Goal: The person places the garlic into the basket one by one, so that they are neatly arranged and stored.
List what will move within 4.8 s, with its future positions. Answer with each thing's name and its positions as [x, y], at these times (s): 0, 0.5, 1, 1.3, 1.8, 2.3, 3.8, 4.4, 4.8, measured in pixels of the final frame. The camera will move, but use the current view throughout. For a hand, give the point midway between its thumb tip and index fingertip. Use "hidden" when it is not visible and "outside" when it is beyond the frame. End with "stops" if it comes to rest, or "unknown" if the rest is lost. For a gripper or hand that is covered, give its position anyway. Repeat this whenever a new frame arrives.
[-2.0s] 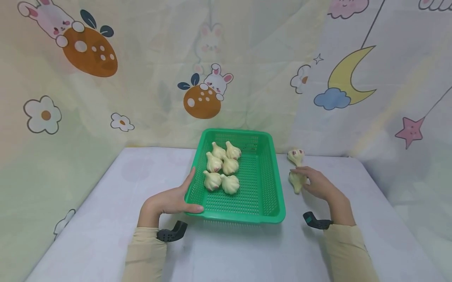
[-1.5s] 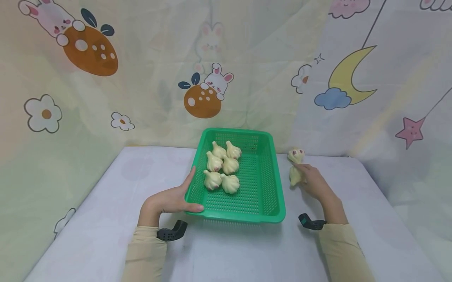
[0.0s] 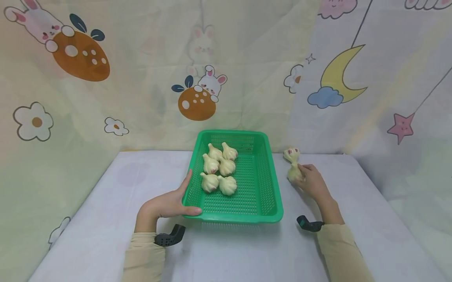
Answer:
cream garlic bulb: [295, 174] [295, 175] [297, 172] [293, 165] [272, 166] [245, 192] [216, 204] [213, 201] [210, 200]
right hand: [299, 174] [300, 175] [301, 172] [300, 166] [277, 167] [247, 195] [217, 207] [216, 203] [214, 201]

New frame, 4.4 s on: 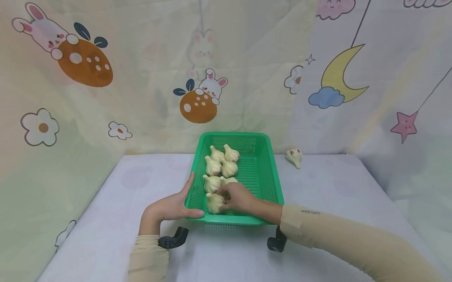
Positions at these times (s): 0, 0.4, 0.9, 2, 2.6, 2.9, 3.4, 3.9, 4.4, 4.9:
cream garlic bulb: [294, 157] [294, 157] [294, 157] [294, 157] [294, 158] [296, 159] [296, 161] [297, 164] [297, 167] [299, 170]
right hand: [219, 204] [217, 202] [215, 199] [282, 147] [300, 157] [302, 157] [302, 158] [303, 160] [303, 166] [303, 168]

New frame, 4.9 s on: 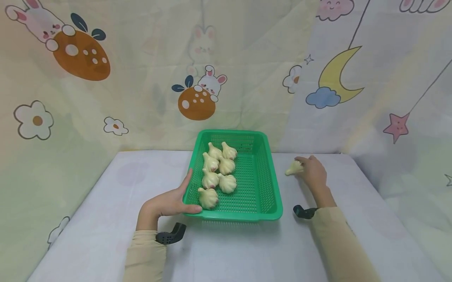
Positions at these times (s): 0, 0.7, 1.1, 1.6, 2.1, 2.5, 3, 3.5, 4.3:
cream garlic bulb: [296, 168] [304, 169] [308, 169] [301, 160] [269, 161] [242, 180] [234, 193] [234, 199] [232, 200]
right hand: [299, 167] [307, 168] [313, 168] [307, 159] [274, 160] [245, 180] [236, 195] [237, 203] [234, 199]

